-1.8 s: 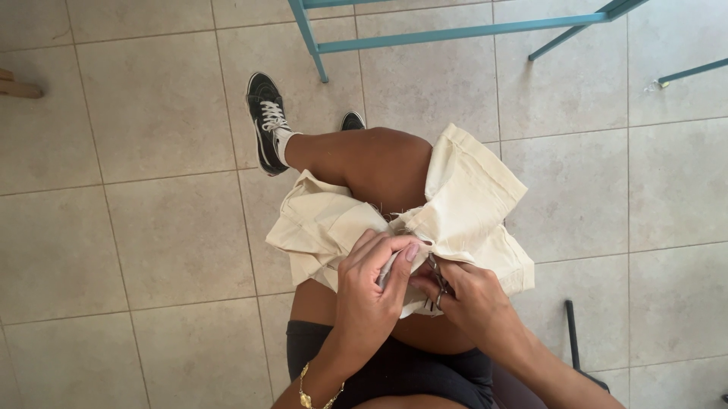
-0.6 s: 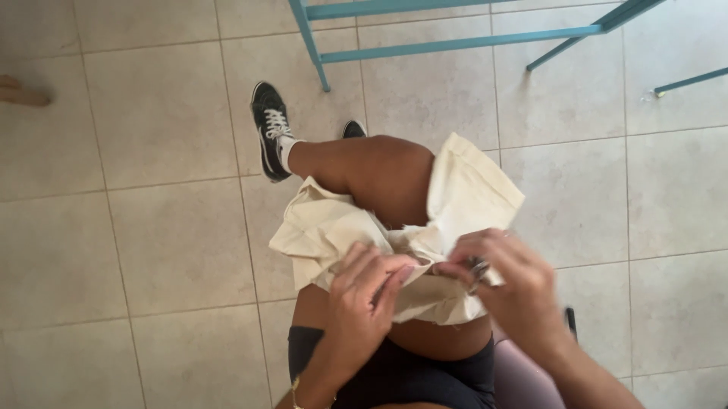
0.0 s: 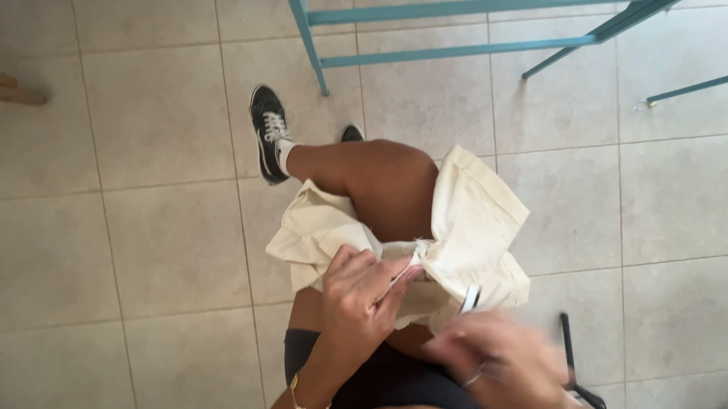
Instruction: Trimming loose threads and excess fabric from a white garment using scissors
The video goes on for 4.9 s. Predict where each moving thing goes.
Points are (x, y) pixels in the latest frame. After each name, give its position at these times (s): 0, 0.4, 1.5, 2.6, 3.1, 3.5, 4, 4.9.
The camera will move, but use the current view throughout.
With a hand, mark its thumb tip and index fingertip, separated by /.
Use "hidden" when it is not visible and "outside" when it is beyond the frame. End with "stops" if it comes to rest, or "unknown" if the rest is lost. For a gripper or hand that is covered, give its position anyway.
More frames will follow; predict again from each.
cream-white fabric garment: (412, 250) (411, 252) (411, 255) (434, 262) (438, 260) (412, 270) (402, 273) (447, 182)
small metal scissors: (470, 302) (428, 293) (466, 288) (434, 312) (440, 308) (475, 298) (497, 347) (558, 324)
left hand: (419, 265)/(413, 263) (413, 269)/(416, 266) (416, 278)/(422, 274) (401, 284)/(419, 276) (403, 288)/(420, 279) (400, 289)/(421, 283) (447, 311)/(422, 302) (478, 399)/(476, 386)
right hand: (434, 325)/(451, 314) (413, 296)/(439, 308) (428, 293)/(450, 271) (399, 325)/(424, 305) (403, 324)/(425, 304) (436, 295)/(457, 271) (452, 318)/(465, 317) (529, 295)/(534, 299)

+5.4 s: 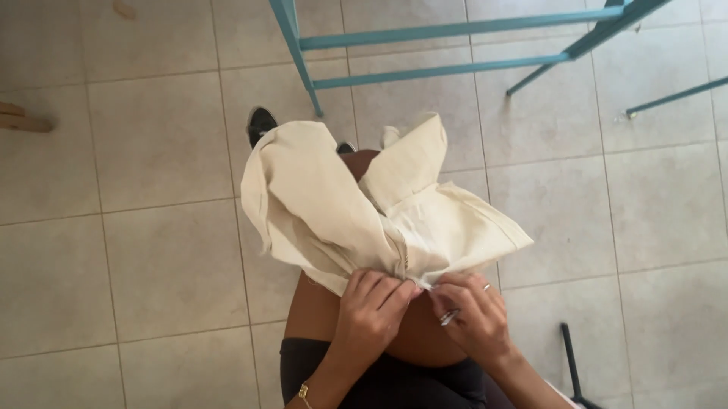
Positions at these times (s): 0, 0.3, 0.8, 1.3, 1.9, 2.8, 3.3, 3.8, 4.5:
cream-white fabric garment: (381, 222) (386, 222) (390, 227) (389, 227) (391, 233) stops
small metal scissors: (449, 316) (464, 367) (432, 345) (441, 344) (486, 318) (434, 337) (437, 333) (462, 319) (499, 313)
left hand: (421, 286)/(412, 289) (412, 295)/(415, 292) (415, 302)/(423, 300) (418, 305)/(422, 301) (408, 308)/(402, 305) (423, 307)/(430, 293) (424, 309)/(432, 291) (420, 309)/(429, 291) (443, 299)/(442, 292)
right hand: (432, 290)/(437, 290) (421, 374)/(439, 327) (404, 349)/(421, 320) (408, 350)/(428, 331) (450, 302)/(459, 308) (416, 341)/(443, 345) (416, 334)/(445, 338) (423, 320)/(446, 303) (467, 301)/(476, 303)

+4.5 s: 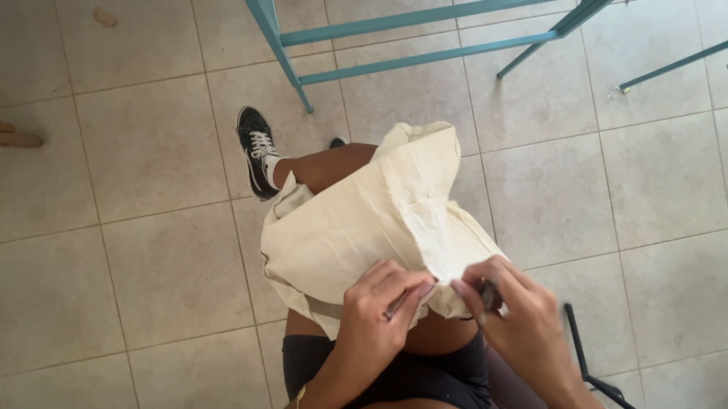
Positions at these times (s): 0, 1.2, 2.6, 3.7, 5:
cream-white fabric garment: (381, 225) (383, 219) (407, 219) (494, 195) (442, 173)
small metal scissors: (489, 297) (448, 320) (491, 355) outside (551, 328)
left hand: (430, 287)/(430, 280) (438, 286)/(441, 286) (452, 287)/(454, 285) (476, 278)/(476, 260) (482, 246)/(479, 248)
right hand: (457, 287)/(466, 288) (440, 323)/(459, 333) (447, 362)/(455, 333) (595, 291)/(586, 276) (498, 293)/(506, 289)

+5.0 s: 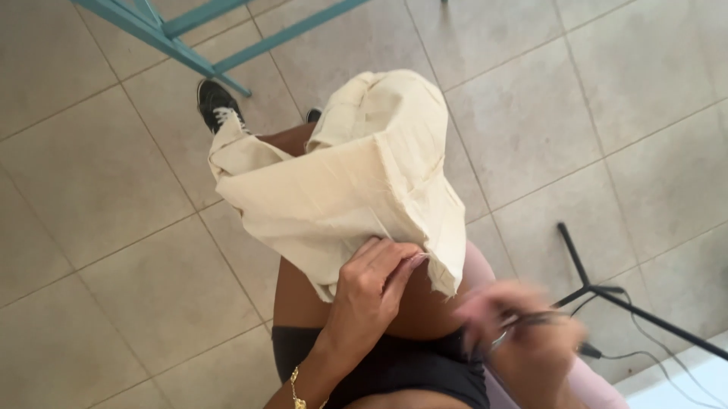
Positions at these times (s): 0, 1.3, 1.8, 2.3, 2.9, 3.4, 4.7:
cream-white fabric garment: (358, 182) (359, 193) (359, 195) (361, 201) (357, 200) (376, 204) (373, 210)
small metal scissors: (514, 326) (432, 293) (438, 296) (478, 288) (478, 241) (440, 303) (464, 309)
left hand: (420, 258)/(419, 258) (416, 271)/(420, 276) (421, 275)/(422, 280) (415, 282)/(417, 282) (433, 271)/(438, 260) (443, 275)/(449, 267) (444, 288)/(452, 276)
right hand: (454, 296)/(462, 291) (419, 291)/(439, 299) (413, 301)/(436, 293) (434, 278)/(443, 266) (445, 251)/(448, 249) (438, 305)/(433, 281) (443, 303)/(450, 314)

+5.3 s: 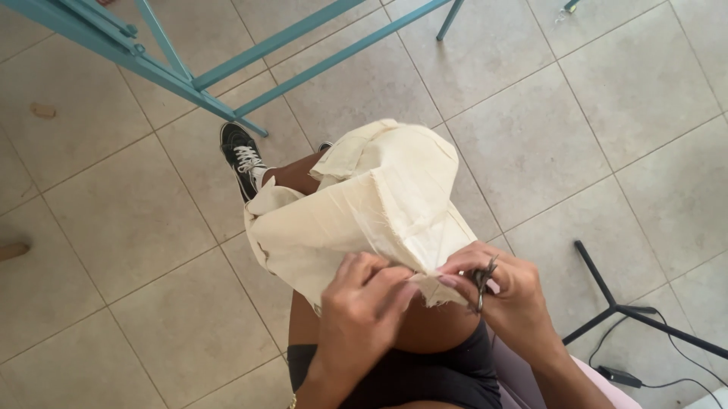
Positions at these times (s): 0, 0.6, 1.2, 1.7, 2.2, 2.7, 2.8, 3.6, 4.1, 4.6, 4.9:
small metal scissors: (483, 281) (433, 334) (437, 301) (437, 304) (438, 303) (444, 301) (445, 306) (479, 282) (490, 270) (428, 303) (429, 300)
left hand: (421, 284)/(413, 271) (429, 266)/(433, 266) (427, 270)/(431, 273) (427, 271)/(433, 272) (428, 271)/(433, 274) (432, 277)/(438, 276) (433, 278)/(439, 278) (415, 280)/(419, 275) (417, 275)/(425, 266) stops
right hand: (437, 279)/(441, 271) (418, 321)/(426, 317) (419, 298)/(433, 296) (416, 302)/(431, 307) (416, 300)/(435, 308) (423, 299)/(438, 311) (419, 306)/(438, 311) (431, 283)/(445, 275) (449, 266)/(454, 260) (413, 299)/(420, 297) (410, 298)/(419, 294)

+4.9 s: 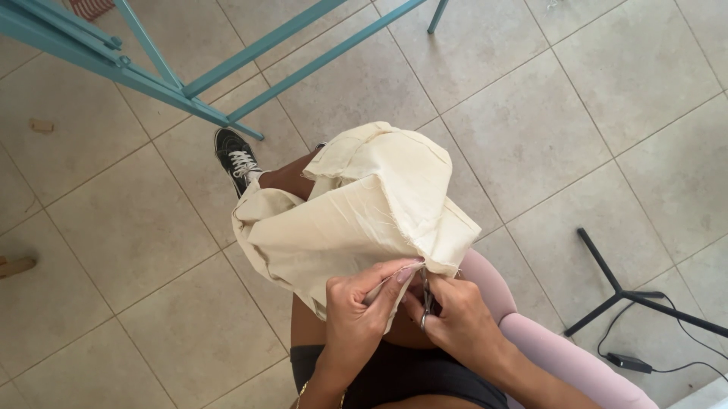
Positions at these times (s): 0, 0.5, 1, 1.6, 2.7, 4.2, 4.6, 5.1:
cream-white fabric garment: (359, 214) (360, 217) (364, 219) (360, 220) (356, 223) (362, 231) (364, 226) (364, 232)
small metal scissors: (427, 297) (438, 299) (462, 273) (489, 273) (425, 292) (485, 271) (510, 288) (429, 295)
left hand: (408, 272)/(419, 263) (409, 277)/(420, 266) (404, 277)/(416, 266) (424, 262)/(405, 249) (413, 265)/(417, 271) (423, 274)/(404, 266) (423, 258)/(423, 257) (420, 268)/(423, 267)
right hand: (407, 295)/(416, 291) (407, 331)/(417, 321) (420, 281)/(437, 259) (446, 268)/(450, 264) (406, 290)/(415, 286) (444, 283)/(447, 280) (467, 268)/(467, 266) (410, 295)/(416, 278)

